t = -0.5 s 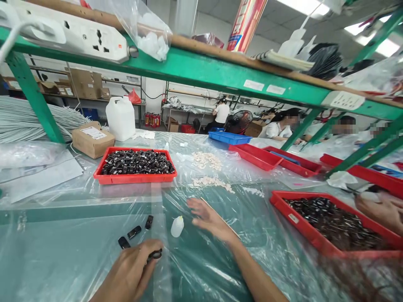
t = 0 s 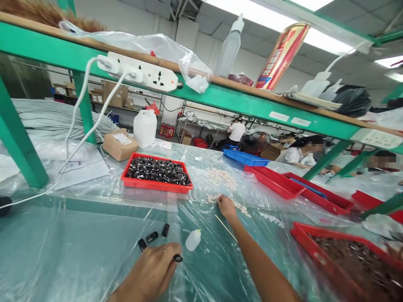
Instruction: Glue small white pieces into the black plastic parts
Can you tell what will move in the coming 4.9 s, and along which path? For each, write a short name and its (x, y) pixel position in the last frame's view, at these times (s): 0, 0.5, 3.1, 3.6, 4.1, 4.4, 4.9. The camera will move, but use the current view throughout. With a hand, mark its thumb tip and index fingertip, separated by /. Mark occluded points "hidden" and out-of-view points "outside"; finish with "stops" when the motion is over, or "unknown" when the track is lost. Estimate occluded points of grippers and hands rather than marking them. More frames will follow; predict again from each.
black plastic part: (178, 258) (180, 265) hidden hidden (179, 264) (182, 269) (183, 272)
small white piece: hidden hidden hidden (238, 219) (194, 254) (191, 262) (192, 268)
left hand: (176, 261)/(188, 262) (183, 270)/(186, 263) unknown
right hand: (211, 190)/(214, 190) (210, 208)/(212, 213) (265, 207)/(265, 210) (234, 214)/(232, 219) (192, 252)/(189, 259) (190, 259)/(188, 269) (192, 266)/(190, 272)

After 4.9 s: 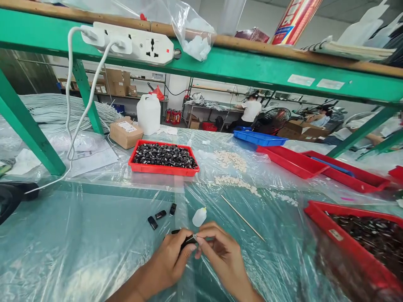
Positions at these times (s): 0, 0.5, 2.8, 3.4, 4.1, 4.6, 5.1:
small translucent glue bottle: (200, 217) (200, 217) (199, 217) (201, 217) (210, 218) (222, 237) (227, 244)
black plastic part: (188, 242) (190, 242) (162, 213) (167, 217) (174, 222) (182, 235) (186, 235)
left hand: (193, 246)/(193, 249) (192, 248)/(195, 250) (167, 215)/(165, 212) unknown
right hand: (195, 236)/(193, 241) (194, 244)/(195, 250) (197, 223)/(199, 218) (197, 221)/(196, 218) (210, 221)/(201, 214) (216, 241)/(215, 231) (218, 244)/(220, 234)

